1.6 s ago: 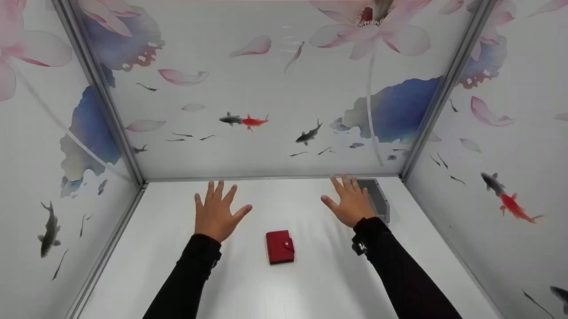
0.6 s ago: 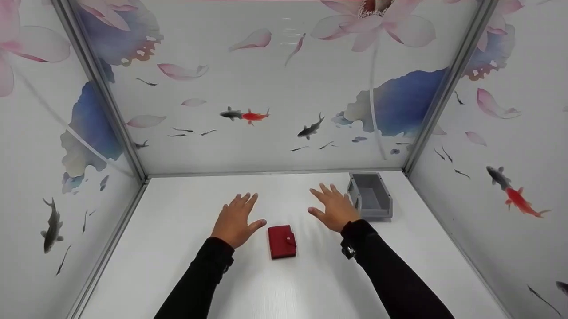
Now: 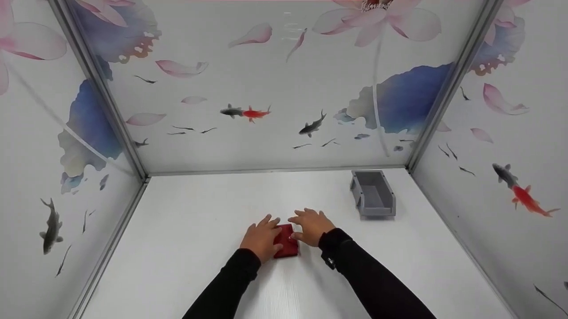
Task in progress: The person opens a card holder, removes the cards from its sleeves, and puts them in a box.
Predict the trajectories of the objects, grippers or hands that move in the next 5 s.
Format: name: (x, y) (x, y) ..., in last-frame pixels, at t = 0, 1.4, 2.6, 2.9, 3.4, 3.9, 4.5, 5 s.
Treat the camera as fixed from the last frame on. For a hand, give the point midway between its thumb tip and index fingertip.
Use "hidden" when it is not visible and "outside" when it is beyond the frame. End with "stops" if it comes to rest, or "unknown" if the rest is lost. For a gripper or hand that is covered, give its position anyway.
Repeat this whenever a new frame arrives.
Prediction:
red card holder: (285, 241) (282, 243) (285, 241) (287, 241) (284, 241) (273, 242) stops
left hand: (285, 238) (286, 240) (287, 242) (293, 246) (286, 232) (274, 244) (264, 237) (284, 243)
right hand: (295, 230) (292, 239) (308, 242) (307, 239) (306, 240) (307, 243) (306, 246) (306, 249)

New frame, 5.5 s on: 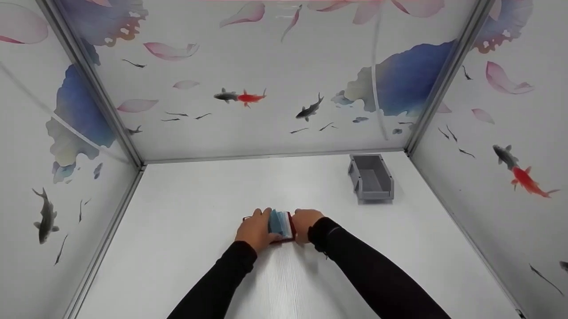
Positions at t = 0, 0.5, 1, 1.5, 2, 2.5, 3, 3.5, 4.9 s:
blue card with dark stripe: (275, 223) (258, 226) (258, 230) (258, 230) (255, 231) (255, 230) (255, 229) (255, 229) (345, 183)
left hand: (281, 223) (266, 231) (261, 237) (258, 238) stops
right hand: (305, 235) (306, 236) (305, 234) (285, 222) (269, 228) (267, 231) (262, 231) (264, 230) (349, 185)

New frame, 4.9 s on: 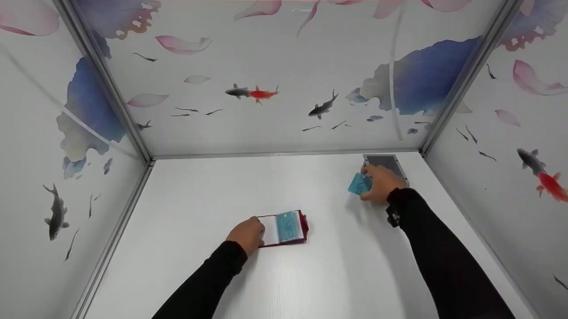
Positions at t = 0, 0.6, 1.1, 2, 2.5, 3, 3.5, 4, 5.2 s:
blue card with dark stripe: (359, 184) (385, 183) (383, 186) stops
right hand: (363, 186) (393, 184) (387, 185) (298, 225) (295, 226) (297, 226) (301, 233) (297, 232) (290, 231)

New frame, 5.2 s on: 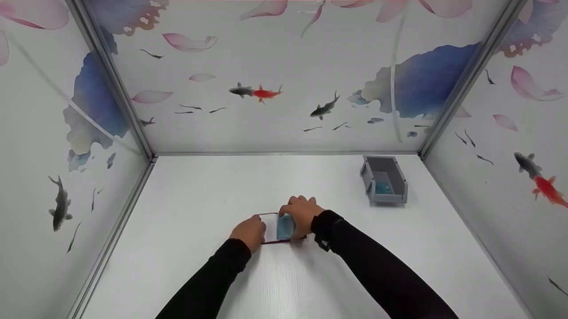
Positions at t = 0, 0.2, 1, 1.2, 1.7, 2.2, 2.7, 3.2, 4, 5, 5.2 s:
blue card with dark stripe: (285, 226) (282, 225) (272, 225) (272, 225) (270, 228) (270, 227) (282, 225) (332, 196) (382, 184) stops
right hand: (290, 229) (285, 226) (282, 228) (280, 229) (278, 230) (277, 230) (289, 227) (341, 206) (391, 191) (304, 218) (294, 224)

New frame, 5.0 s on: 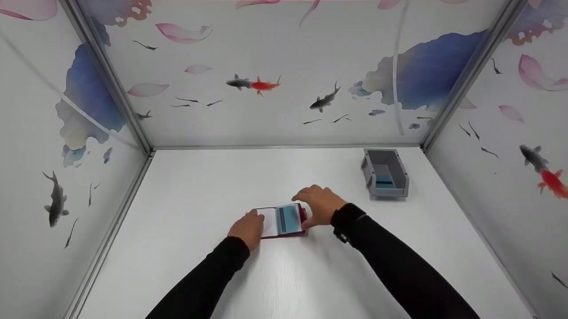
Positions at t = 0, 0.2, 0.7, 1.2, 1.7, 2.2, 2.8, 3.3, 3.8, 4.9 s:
blue card with dark stripe: (288, 219) (286, 220) (286, 220) (282, 218) (269, 220) (268, 221) (267, 223) (268, 223) (282, 218) (389, 174)
right hand: (303, 213) (293, 219) (292, 223) (279, 218) (278, 221) (279, 224) (276, 224) (275, 224) (289, 218) (399, 175)

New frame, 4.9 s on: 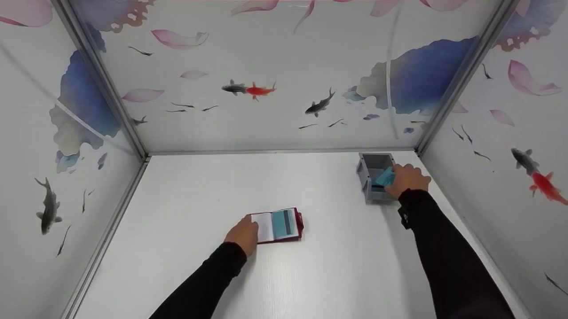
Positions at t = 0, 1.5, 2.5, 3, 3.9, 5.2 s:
blue card with dark stripe: (283, 223) (283, 223) (283, 226) (281, 224) (268, 229) (267, 230)
right hand: (394, 179) (294, 227) (286, 225) (282, 221) (277, 232) (273, 231)

